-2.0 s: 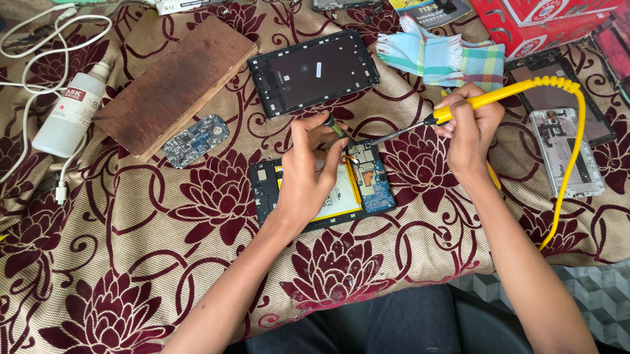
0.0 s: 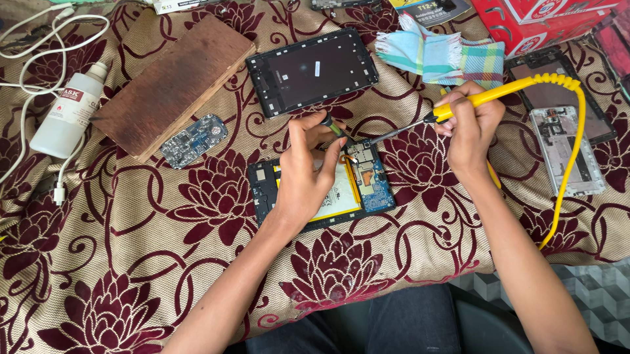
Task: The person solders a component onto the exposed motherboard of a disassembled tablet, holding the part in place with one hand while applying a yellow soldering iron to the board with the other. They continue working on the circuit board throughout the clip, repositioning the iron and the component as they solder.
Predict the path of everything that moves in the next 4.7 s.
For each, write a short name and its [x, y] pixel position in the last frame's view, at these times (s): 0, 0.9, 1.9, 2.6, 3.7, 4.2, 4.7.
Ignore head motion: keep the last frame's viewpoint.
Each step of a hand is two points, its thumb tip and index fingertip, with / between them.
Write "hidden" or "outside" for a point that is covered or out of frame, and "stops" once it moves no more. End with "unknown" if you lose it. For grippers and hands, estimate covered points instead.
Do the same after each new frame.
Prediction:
yellow soldering iron: [459, 106] [459, 106] [457, 106] [470, 118] [483, 187] stops
small green and black screwdriver: [336, 129] [336, 129] [335, 129] [329, 126] [340, 129] [346, 128] [349, 127]
left hand: [338, 141]/[321, 118] [338, 142]/[321, 118] [338, 142]/[321, 118] [334, 139]/[314, 112] [339, 141]/[326, 120] [342, 142]/[339, 110] [341, 144]/[343, 108]
right hand: [451, 83]/[439, 99] [451, 86]/[438, 98] [451, 87]/[439, 101] [469, 99]/[460, 115] [484, 173]/[470, 189] [488, 171]/[474, 188] [488, 171]/[475, 186]

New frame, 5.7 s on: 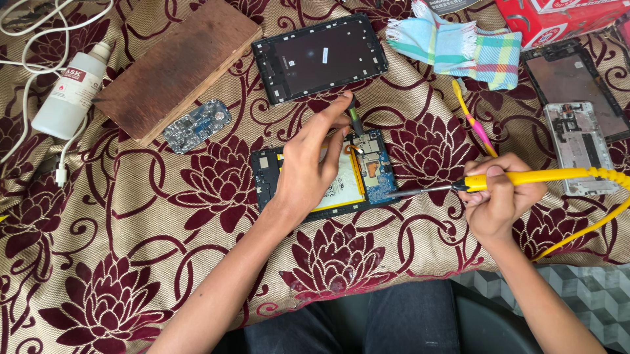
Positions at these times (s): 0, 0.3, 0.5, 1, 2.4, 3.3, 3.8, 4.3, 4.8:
yellow soldering iron: [491, 181] [492, 181] [492, 181] [492, 181] [493, 179] [493, 179] [489, 178] [500, 160] [499, 172]
right hand: [495, 168]/[480, 181] [496, 168]/[481, 180] [496, 168]/[481, 181] [496, 167]/[482, 181] [496, 167]/[480, 183] [497, 167]/[481, 182] [490, 168]/[473, 176] [477, 168]/[482, 144] [478, 176]/[487, 159]

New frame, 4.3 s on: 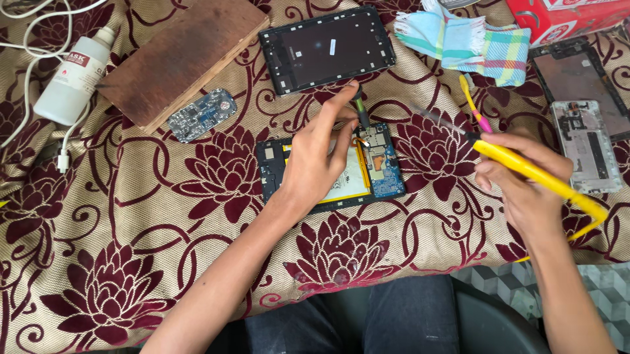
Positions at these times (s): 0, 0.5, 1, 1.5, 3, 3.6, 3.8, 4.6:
yellow soldering iron: [504, 157] [503, 169] [503, 178] [534, 189] [516, 181] [496, 158] [518, 146] [516, 182]
right hand: [482, 165]/[487, 141] [482, 173]/[492, 156] [482, 179]/[494, 177] [512, 193]/[528, 184] [496, 177]/[515, 177] [484, 162]/[491, 145] [518, 152]/[511, 141] [517, 168]/[511, 177]

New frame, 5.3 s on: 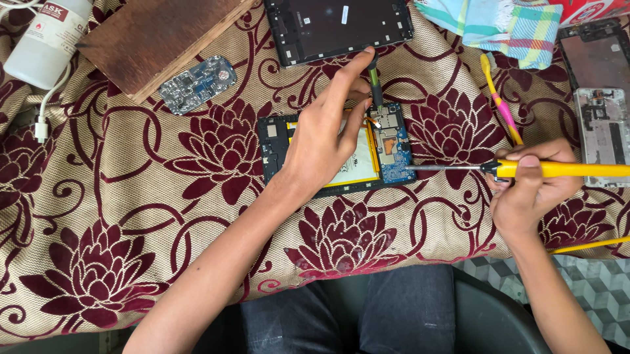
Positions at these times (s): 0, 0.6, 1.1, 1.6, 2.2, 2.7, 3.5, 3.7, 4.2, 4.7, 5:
yellow soldering iron: [527, 169] [526, 169] [526, 169] [527, 169] [528, 169] [526, 170] [518, 172] [515, 173] [507, 172] [503, 169] [498, 169]
small green and black screwdriver: [374, 79] [373, 79] [373, 78] [374, 78] [373, 79] [373, 79] [371, 83] [372, 85] [368, 86] [365, 86] [362, 86]
left hand: [363, 104]/[365, 54] [363, 103]/[366, 49] [363, 105]/[366, 49] [363, 105]/[366, 49] [363, 105]/[363, 55] [363, 105]/[365, 52] [362, 109]/[364, 55] [363, 109]/[365, 56] [358, 111]/[360, 58] [355, 111]/[356, 60] [354, 112]/[354, 61]
right hand: [528, 155]/[520, 165] [528, 152]/[521, 165] [527, 153]/[520, 164] [529, 153]/[522, 164] [530, 152]/[521, 164] [529, 153]/[520, 165] [520, 158]/[511, 168] [518, 160]/[509, 168] [509, 159]/[500, 166] [502, 155]/[494, 163] [497, 156]/[488, 163]

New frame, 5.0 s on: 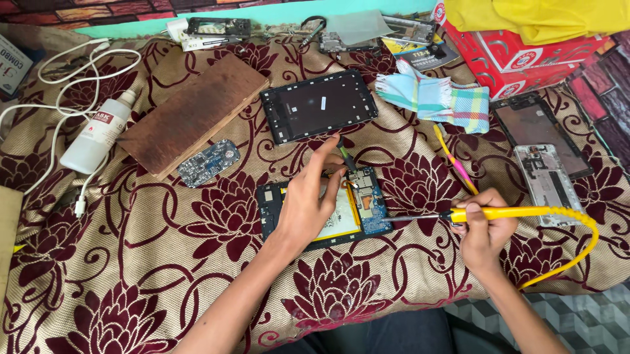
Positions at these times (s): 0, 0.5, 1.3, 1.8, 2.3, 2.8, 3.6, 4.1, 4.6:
opened tablet with exposed motherboard: [324, 209] [324, 209] [324, 209] [324, 210] [324, 203] stops
left hand: [340, 174]/[335, 135] [340, 174]/[337, 135] [343, 175]/[334, 132] [376, 246]/[378, 161] [373, 241]/[381, 165] [373, 234]/[378, 161] [374, 223]/[371, 152] [365, 195]/[354, 134] [361, 191]/[345, 130]

